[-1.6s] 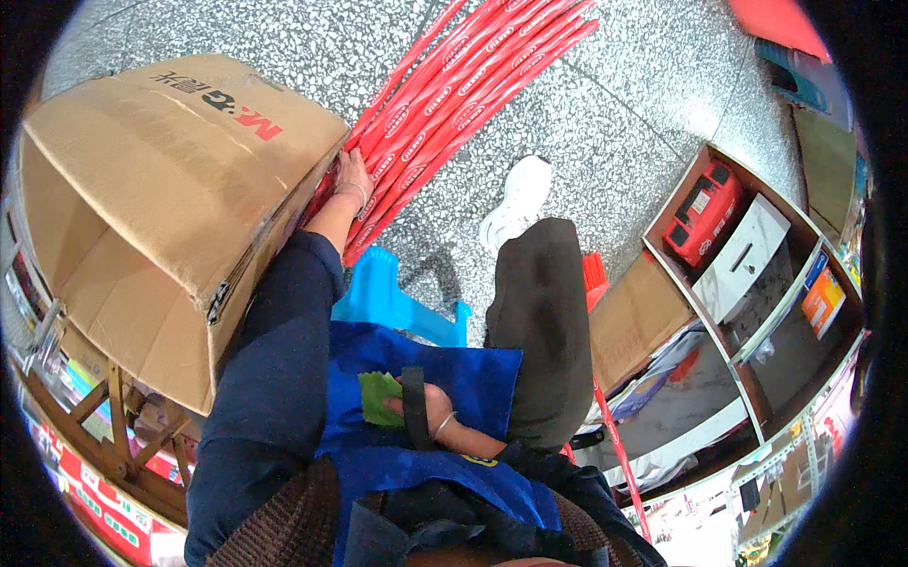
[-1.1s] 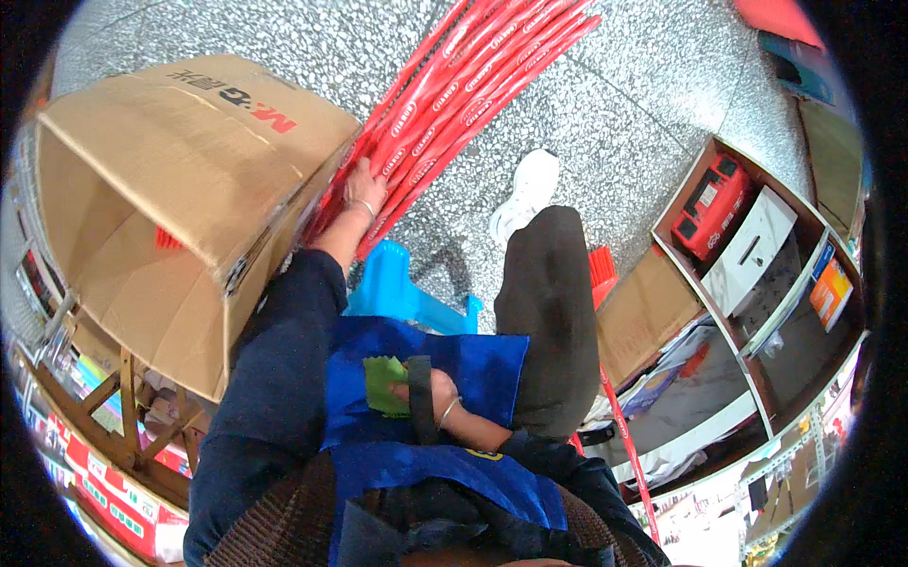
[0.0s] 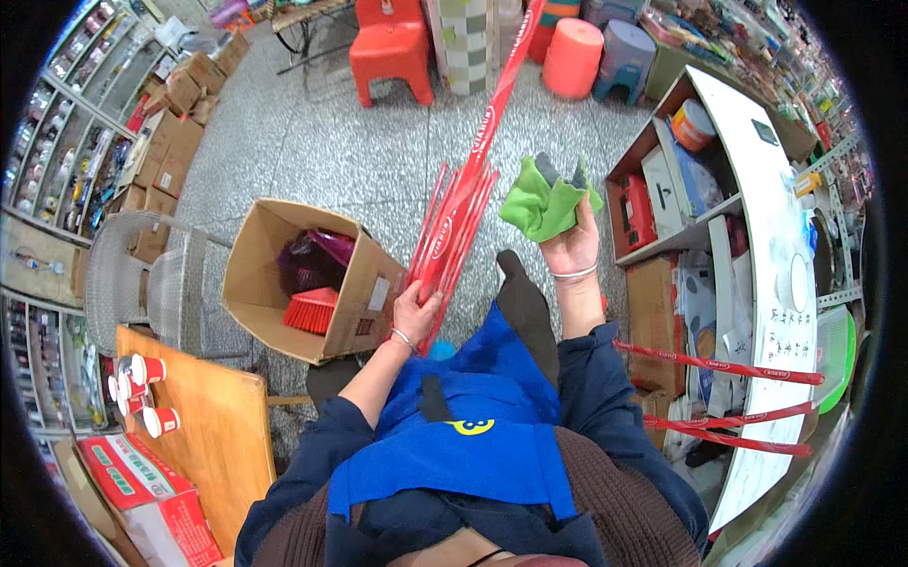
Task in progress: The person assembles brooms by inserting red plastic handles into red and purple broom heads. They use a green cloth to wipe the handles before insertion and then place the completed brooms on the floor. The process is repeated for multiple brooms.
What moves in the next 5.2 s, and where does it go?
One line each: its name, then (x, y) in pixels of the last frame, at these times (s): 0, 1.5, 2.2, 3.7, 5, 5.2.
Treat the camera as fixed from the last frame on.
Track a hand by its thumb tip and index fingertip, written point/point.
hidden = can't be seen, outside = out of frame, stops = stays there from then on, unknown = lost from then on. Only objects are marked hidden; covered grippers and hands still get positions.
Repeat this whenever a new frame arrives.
green cloth: (546, 198) (678, 183) (500, 226) (466, 277) (634, 213) (568, 278)
red broom handle: (474, 163) (542, 265) (511, 229) (512, 215) (498, 259) (527, 234)
left hand: (438, 294)/(431, 289) (437, 326)/(428, 323) (463, 315)/(460, 308) (405, 367)/(393, 345) (380, 427)/(365, 425) (414, 392)/(398, 385)
right hand: (587, 196)/(560, 179) (725, 175)/(718, 135) (497, 226)/(522, 190) (437, 305)/(439, 305) (643, 199)/(645, 192) (594, 242)/(580, 244)

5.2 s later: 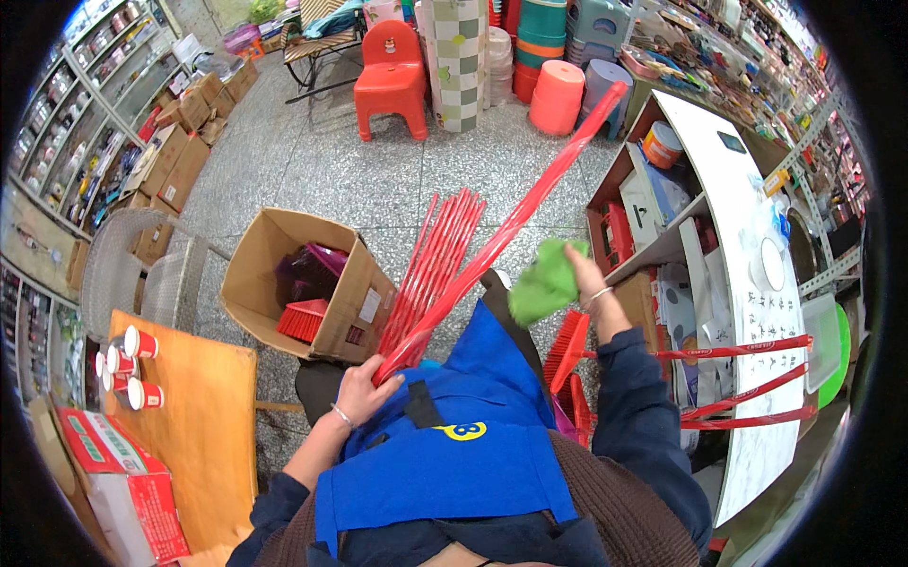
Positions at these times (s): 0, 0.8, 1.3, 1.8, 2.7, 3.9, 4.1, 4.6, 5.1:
green cloth: (546, 281) (490, 365) (482, 360) (480, 293) (325, 249) (423, 357) (455, 353) (587, 260) (501, 351)
red broom handle: (505, 232) (427, 338) (415, 341) (369, 380) (373, 363) (315, 266) (286, 267) (301, 259) (371, 266)
left hand: (399, 379)/(385, 374) (421, 333)/(418, 333) (272, 294)/(280, 276) (303, 301)/(312, 321) (264, 284)/(287, 299) (277, 227)/(298, 257) (210, 215)/(223, 244) (293, 229)/(305, 257) (305, 218)/(310, 238)
right hand: (568, 245)/(557, 250) (484, 366)/(488, 347) (479, 367)/(478, 348) (481, 261)/(479, 255) (316, 230)/(304, 219) (428, 363)/(426, 338) (465, 357)/(466, 336) (582, 275)/(591, 242) (510, 349)/(512, 324)

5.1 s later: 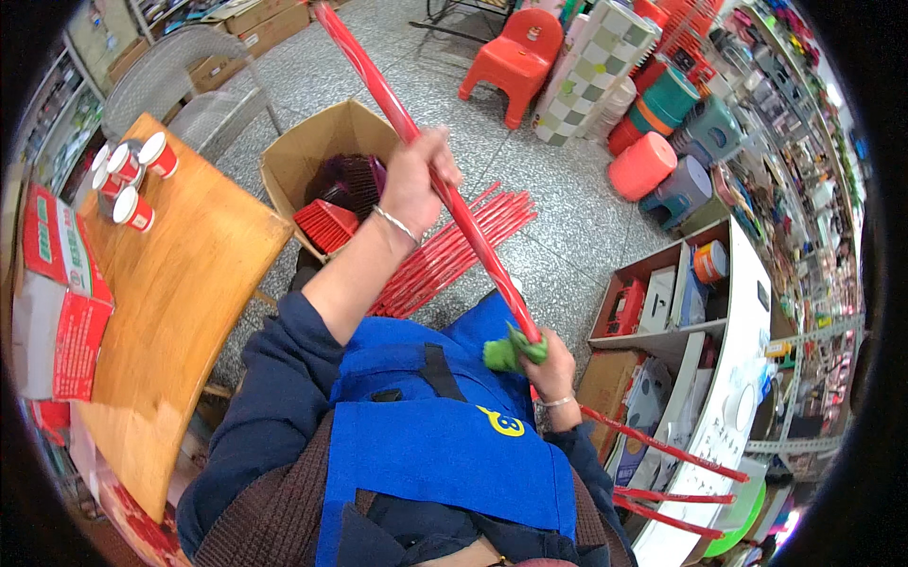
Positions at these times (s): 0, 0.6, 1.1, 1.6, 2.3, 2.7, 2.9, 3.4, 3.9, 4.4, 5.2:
green cloth: (512, 350) (500, 326) (552, 307) (588, 321) (561, 314) (549, 304) (548, 298) (565, 295) (558, 299) (549, 304) (550, 286)
red broom handle: (460, 210) (509, 304) (583, 318) (600, 345) (592, 326) (581, 310) (582, 306) (589, 305) (582, 305) (571, 318) (580, 297)
purple broom head with brown bristles: hidden hidden hidden hidden (379, 192) (379, 192) (379, 192) (379, 192) (367, 196) (339, 222) (424, 137)
open cardboard box: (336, 177) (336, 177) (336, 177) (347, 194) (343, 194) (341, 196) (352, 187) (340, 197) stops
left hand: (440, 130)/(433, 150) (492, 209)/(493, 233) (354, 151)/(355, 172) (402, 233)/(392, 208) (391, 237)/(392, 236) (383, 247)/(384, 242) (399, 221)/(393, 225) (406, 218)/(402, 205) (400, 209)/(391, 207) (351, 225)/(351, 217) (425, 178)/(430, 165)
right hand: (521, 352)/(535, 331) (496, 330)/(505, 307) (562, 307)/(573, 293) (604, 325)/(619, 313) (578, 313)/(591, 300) (563, 302)/(578, 289) (563, 298)/(579, 285) (577, 295)/(590, 286) (568, 299)/(580, 293) (558, 312)/(571, 301) (555, 291)/(569, 277)

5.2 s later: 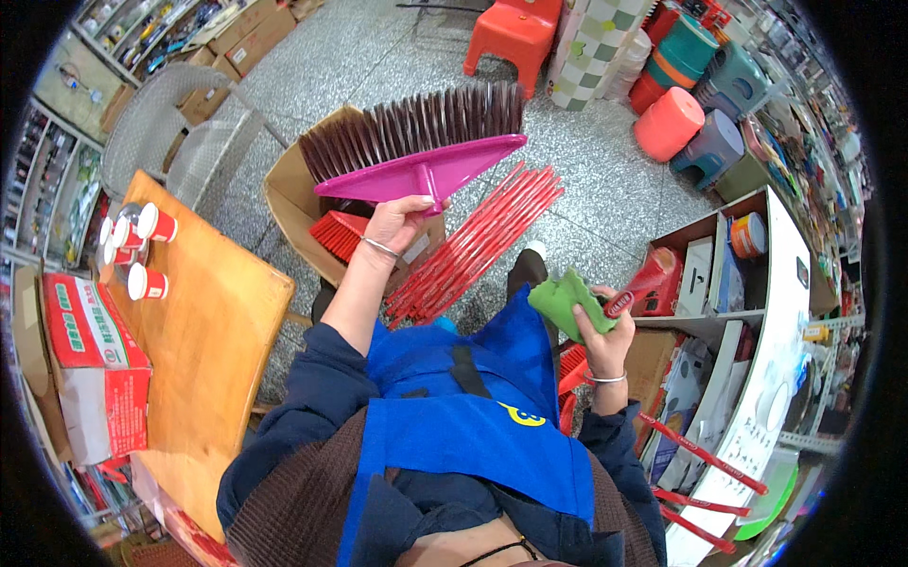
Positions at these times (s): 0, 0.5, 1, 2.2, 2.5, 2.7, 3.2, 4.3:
green cloth: (570, 303) (486, 301) (475, 294) (510, 368) (469, 295) (484, 293) (476, 343) (480, 308)
red broom handle: (603, 315) (516, 286) (505, 275) (531, 360) (516, 330) (510, 316) (519, 329) (516, 326)
purple broom head with brown bristles: (417, 150) (371, 42) (298, 36) (433, 28) (357, 67) (313, 59) (357, 45) (372, 111)
left hand: (426, 197)/(430, 178) (391, 81)/(415, 60) (346, 78)/(361, 36) (401, 128)/(480, 132) (406, 112)/(452, 128) (384, 89)/(418, 101) (412, 99)/(448, 114) (445, 156)/(468, 171)
right hand: (576, 309)/(591, 292) (482, 300)/(505, 260) (468, 289)/(490, 248) (508, 339)/(469, 305) (463, 297)/(484, 248) (477, 300)/(504, 251) (487, 320)/(484, 276) (480, 307)/(494, 255)

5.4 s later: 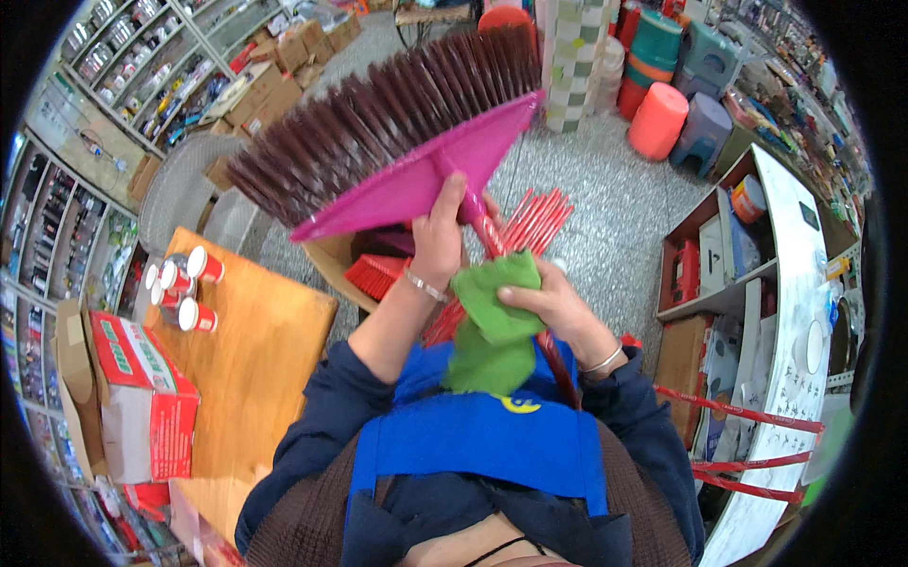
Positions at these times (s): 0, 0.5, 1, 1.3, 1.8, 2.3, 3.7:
green cloth: (495, 320) (492, 322) (496, 293) (495, 310) (493, 321) (481, 313) (473, 191)
red broom handle: (532, 319) (536, 333) (529, 316) (534, 317) (534, 328) (523, 321) (529, 342)
purple broom head with brown bristles: (404, 145) (403, 159) (373, 173) (378, 173) (382, 165) (364, 157) (402, 181)
left hand: (452, 172)/(482, 192) (448, 185)/(488, 207) (446, 180)/(470, 196) (449, 185)/(479, 206) (439, 188)/(481, 210) (413, 172)/(444, 188) (457, 230)/(476, 214)
right hand: (505, 299)/(498, 259) (502, 311)/(485, 280) (494, 297)/(508, 251) (495, 301)/(502, 266) (494, 318)/(482, 289) (483, 305)/(487, 263) (479, 232)/(465, 215)

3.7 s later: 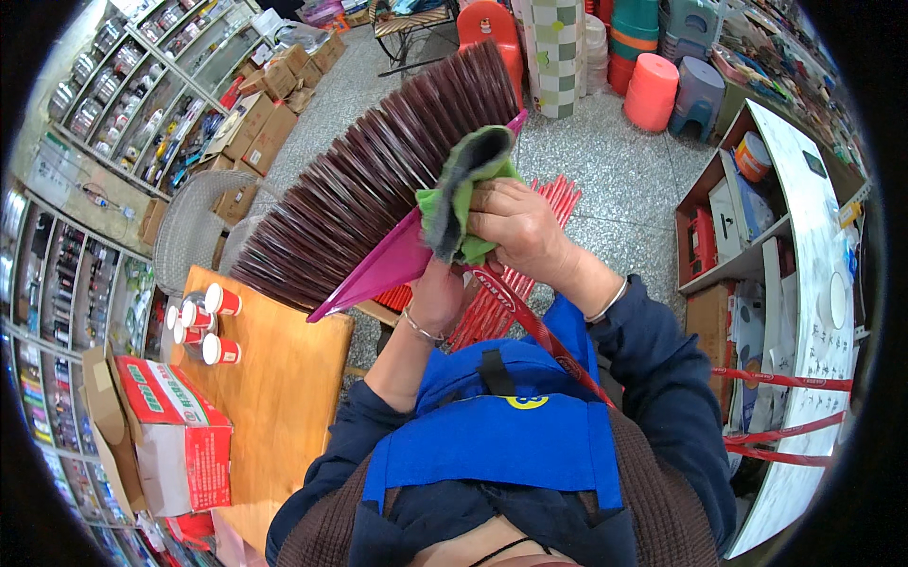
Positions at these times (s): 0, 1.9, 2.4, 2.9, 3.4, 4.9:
green cloth: (465, 194) (517, 280) (510, 297) (468, 189) (544, 155) (548, 319)
red broom handle: (543, 337) (547, 303) (534, 326) (556, 343) (557, 337) (534, 316)
purple broom head with brown bristles: (394, 196) (350, 206) (371, 190) (405, 191) (404, 192) (360, 188)
left hand: (455, 236)/(473, 217) (412, 188)/(442, 173) (434, 203)/(444, 209) (484, 230)/(485, 228) (493, 216)/(492, 233) (401, 189)/(433, 201)
right hand: (478, 234)/(460, 220) (519, 289)/(516, 262) (503, 291)/(509, 276) (474, 236)/(452, 211) (562, 155)/(559, 126) (542, 332)/(550, 317)

